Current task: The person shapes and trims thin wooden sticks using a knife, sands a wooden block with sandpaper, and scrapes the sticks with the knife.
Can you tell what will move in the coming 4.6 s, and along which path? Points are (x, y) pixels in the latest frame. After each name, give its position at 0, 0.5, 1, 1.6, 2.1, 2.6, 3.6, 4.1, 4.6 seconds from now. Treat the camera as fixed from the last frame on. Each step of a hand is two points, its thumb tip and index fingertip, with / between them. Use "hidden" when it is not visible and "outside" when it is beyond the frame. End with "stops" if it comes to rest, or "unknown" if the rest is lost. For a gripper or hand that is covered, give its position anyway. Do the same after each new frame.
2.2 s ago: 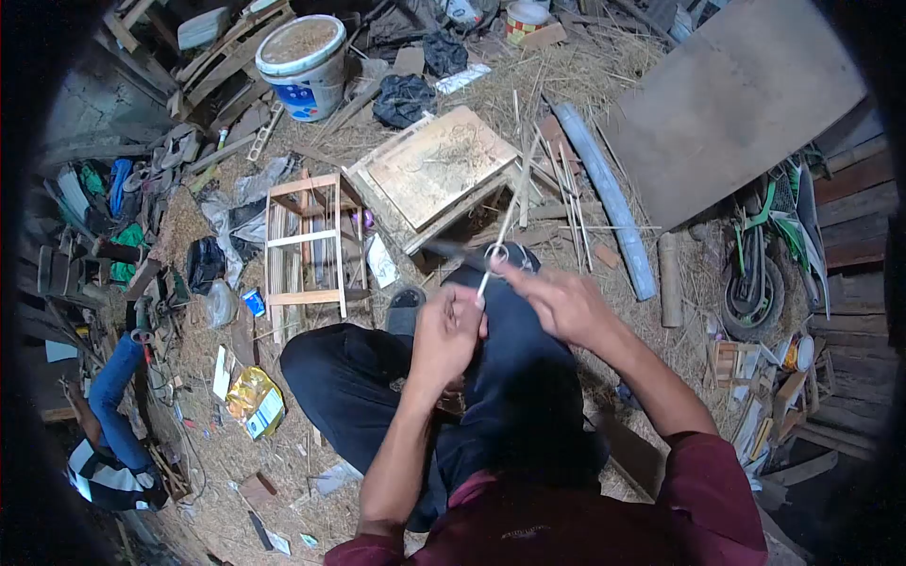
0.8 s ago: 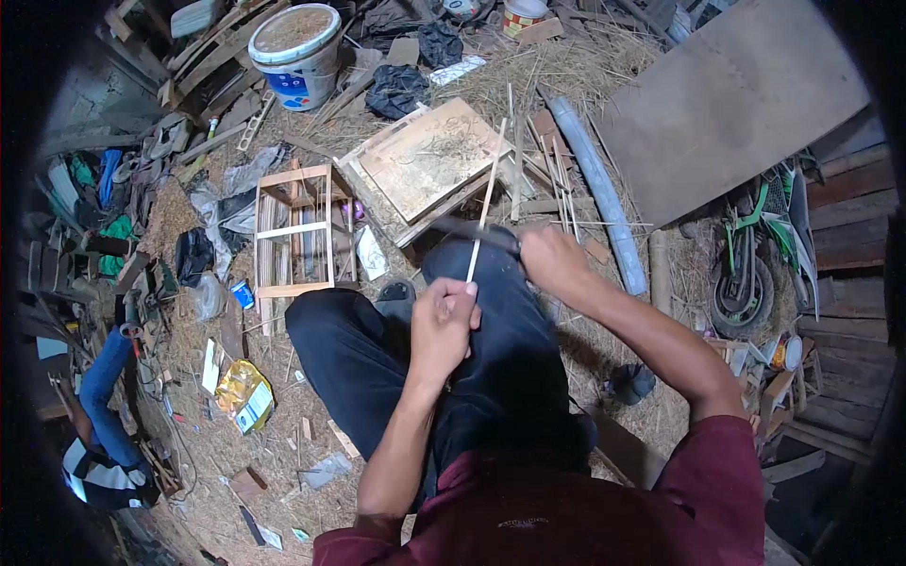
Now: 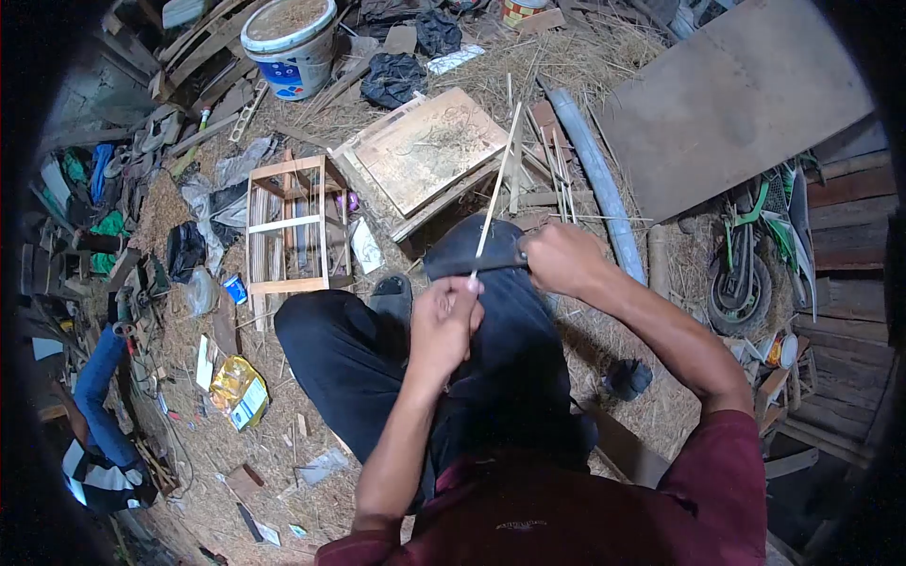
thin wooden stick: (497, 188) (503, 202) (523, 191) (513, 200) (481, 250) (460, 164) (468, 165) (436, 178) (498, 188)
black-handled knife: (495, 262) (505, 252) (512, 261) (516, 285) (548, 199) (578, 191) (452, 280) (511, 112) (530, 99)
left hand: (474, 281)/(477, 297) (480, 294)/(485, 306) (498, 280)/(509, 296) (496, 303)/(508, 316) (468, 360)/(480, 371) (452, 286)/(457, 269) (455, 299)/(456, 303) (433, 304)/(431, 309) (455, 313)/(476, 311)
right hand: (540, 265)/(542, 258) (548, 263)/(551, 257) (565, 262)/(566, 258) (557, 262)/(562, 262) (579, 237)/(587, 235) (570, 201)/(570, 198) (491, 279)/(486, 265) (495, 159)/(500, 173) (497, 136)/(497, 158)

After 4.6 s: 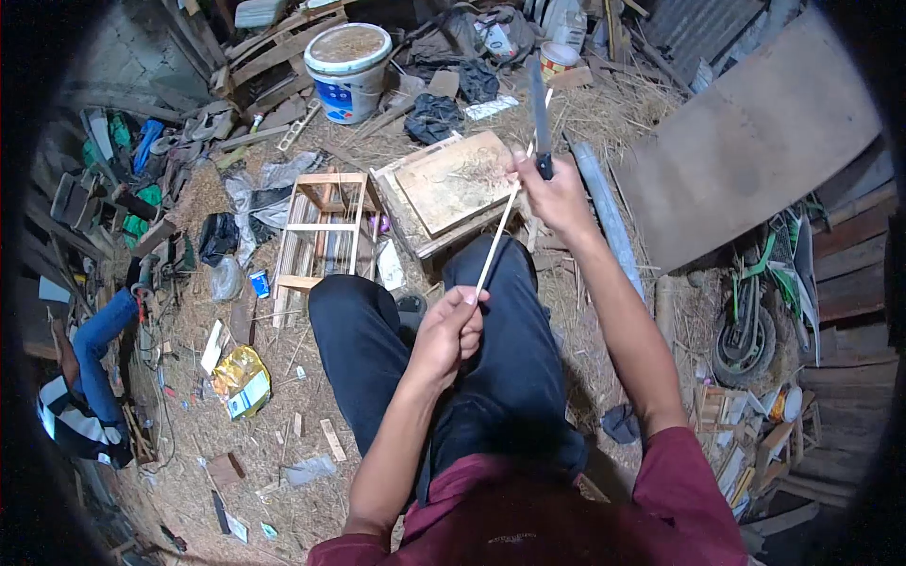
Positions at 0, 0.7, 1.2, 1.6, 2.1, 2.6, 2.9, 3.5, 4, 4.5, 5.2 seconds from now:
thin wooden stick: (512, 195) (508, 203) (507, 235) (525, 202) (510, 220) (500, 226) (499, 228) (525, 194) (521, 203) (537, 234) (545, 201)
black-handled knife: (542, 130) (486, 278) (508, 252) (510, 260) (499, 267) (498, 246) (505, 252) (479, 277) (491, 284) (520, 304) (512, 276)
left hand: (468, 293)/(485, 297) (476, 286)/(468, 286) (470, 327)/(463, 331) (492, 282)/(486, 282) (475, 300)/(469, 301) (472, 314)/(465, 317) (459, 318)/(463, 321) (492, 280)/(490, 298) (493, 284)/(487, 299) (504, 328)/(499, 340) (505, 282)/(498, 282)
right hand: (515, 156)/(515, 176) (494, 289)/(527, 292) (518, 266)/(544, 276) (520, 271)/(551, 280) (511, 277)/(540, 284) (509, 261)/(543, 270) (515, 262)/(543, 273) (514, 267)/(525, 284) (529, 274)/(537, 288) (551, 297)/(557, 307) (544, 270)/(550, 284)

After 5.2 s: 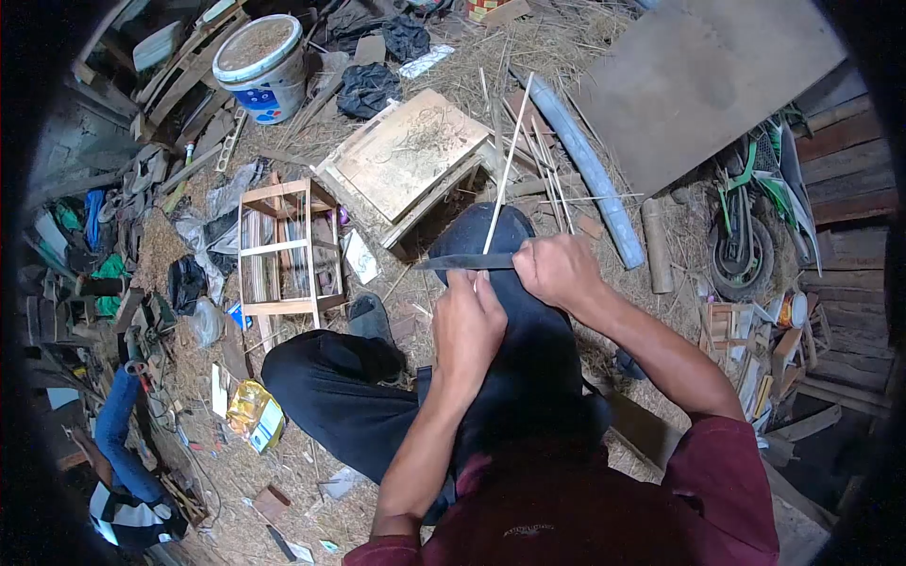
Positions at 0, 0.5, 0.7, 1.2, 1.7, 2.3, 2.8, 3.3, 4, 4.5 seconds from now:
thin wooden stick: (507, 170) (503, 256) (497, 293) (500, 194) (498, 246) (487, 222) (490, 286) (488, 322) (470, 217) (470, 216)
black-handled knife: (487, 262) (504, 245) (511, 225) (482, 260) (488, 255) (486, 260) (498, 256) (514, 230) (484, 273) (481, 241)
left hand: (481, 276)/(473, 278) (484, 377)/(476, 382) (471, 412)/(465, 422) (486, 290)/(497, 308) (481, 353)/(494, 370) (481, 324)/(494, 342) (477, 399)/(489, 408) (467, 448)/(472, 444) (471, 317)/(485, 319) (472, 314)/(479, 333)
right hand: (522, 248)/(532, 259) (541, 237)/(550, 255) (546, 227)/(555, 247) (515, 251)/(526, 260) (523, 248)/(534, 260) (519, 249)/(530, 262) (532, 247)/(542, 261) (548, 229)/(555, 246) (513, 261)/(523, 265) (513, 235)/(526, 250)

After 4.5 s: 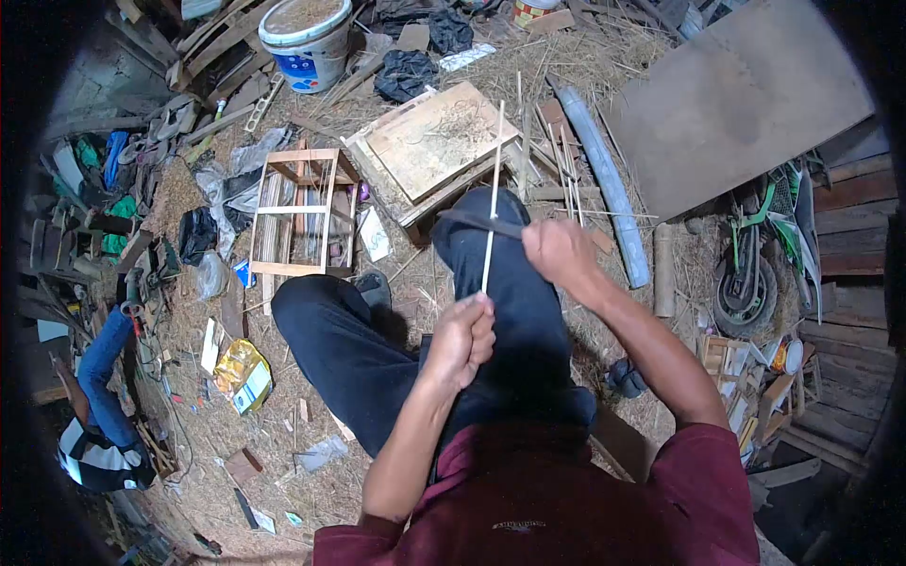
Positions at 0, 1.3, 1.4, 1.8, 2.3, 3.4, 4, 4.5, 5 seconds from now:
thin wooden stick: (494, 200) (475, 324) (470, 335) (424, 241) (500, 193) (402, 122) (423, 150) (409, 122) (409, 122)
black-handled knife: (500, 228) (516, 227) (520, 222) (521, 238) (484, 252) (467, 106) (418, 132) (324, 166) (266, 205)
left hand: (481, 294)/(486, 313) (433, 437)/(433, 459) (428, 457)/(428, 477) (424, 357)/(435, 365) (479, 280)/(489, 297) (414, 214)/(426, 218) (407, 189)/(410, 196) (321, 224)/(326, 231) (266, 207)/(282, 204)
right hand: (531, 226)/(541, 244) (549, 226)/(558, 246) (553, 224)/(560, 243) (546, 242)/(551, 255) (515, 241)/(527, 252) (447, 151)/(455, 158) (418, 152)/(426, 149) (328, 174)/(334, 165) (294, 213)/(284, 198)

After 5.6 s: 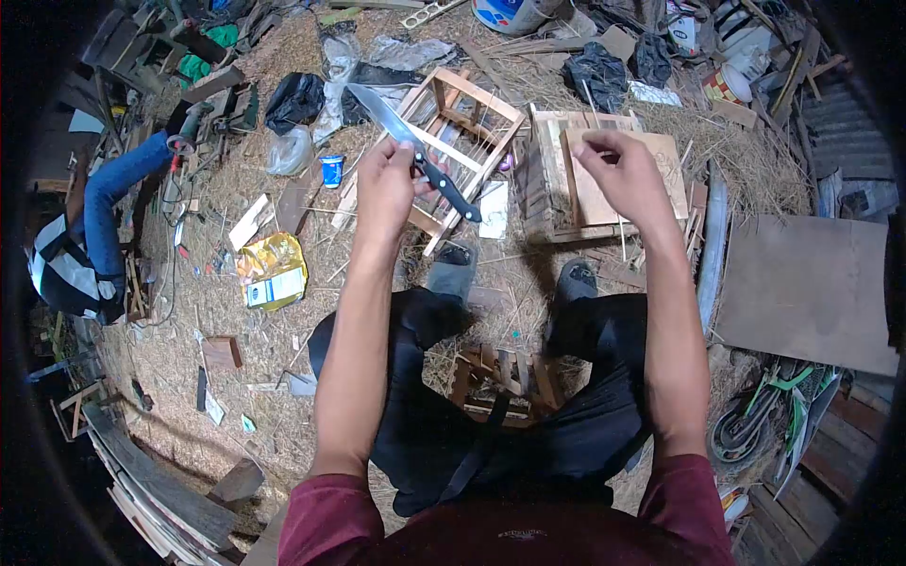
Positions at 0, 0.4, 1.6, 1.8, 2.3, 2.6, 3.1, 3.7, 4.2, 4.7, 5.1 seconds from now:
black-handled knife: (413, 150) (422, 140) (424, 117) (421, 120) (343, 139) (338, 138) (339, 123) (612, 111) (699, 334) (689, 313) (579, 205)
wooden cage frame: (437, 156) (437, 156) (454, 166) (454, 165) (400, 172) stops
dark sanding block: hidden hidden hidden hidden (480, 148) (467, 142) (474, 151) (780, 243) (745, 367) (749, 371) (690, 222)
left hand: (409, 141)/(424, 146) (418, 132)/(430, 137) (428, 123)/(432, 134) (427, 127)/(426, 140) (358, 142)/(353, 150) (351, 140)/(346, 156) (343, 129)/(353, 136) (607, 121)/(621, 125) (696, 355)/(695, 339) (682, 331)/(678, 327) (568, 213)/(555, 222)
right hand: (573, 148)/(585, 140) (557, 145)/(566, 144) (490, 124)/(483, 130) (486, 135)/(481, 140) (475, 129)/(474, 128) (468, 139)/(464, 132) (480, 142)/(482, 139) (791, 253)/(802, 225) (762, 376)/(751, 351) (765, 383)/(764, 353) (684, 220)/(700, 200)

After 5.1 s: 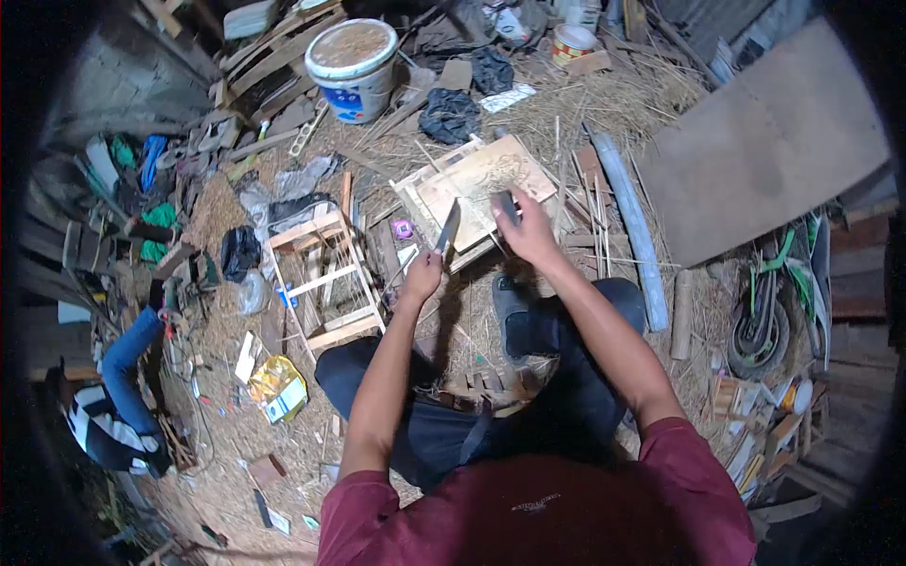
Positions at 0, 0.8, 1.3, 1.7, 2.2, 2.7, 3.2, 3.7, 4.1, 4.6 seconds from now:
black-handled knife: (444, 241) (437, 252) (439, 248) (442, 243) (435, 223) (451, 224) stops
dark sanding block: (507, 208) (444, 238) (447, 216) (448, 197) (472, 209) (453, 220) (450, 226) (452, 203) (457, 190) (460, 179)
left hand: (435, 252)/(435, 262) (433, 256)/(429, 256) (438, 260)/(431, 254) (438, 259)/(430, 258) (437, 238)/(435, 241) (447, 242)/(442, 247) (447, 241)/(441, 244) stops
right hand: (500, 209)/(512, 184) (444, 252)/(440, 234) (442, 225)/(444, 208) (447, 205)/(446, 192) (471, 215)/(476, 195) (452, 236)/(444, 218) (449, 240)/(444, 227) (451, 214)/(451, 199) (457, 201)/(457, 188) (458, 181)/(460, 176)

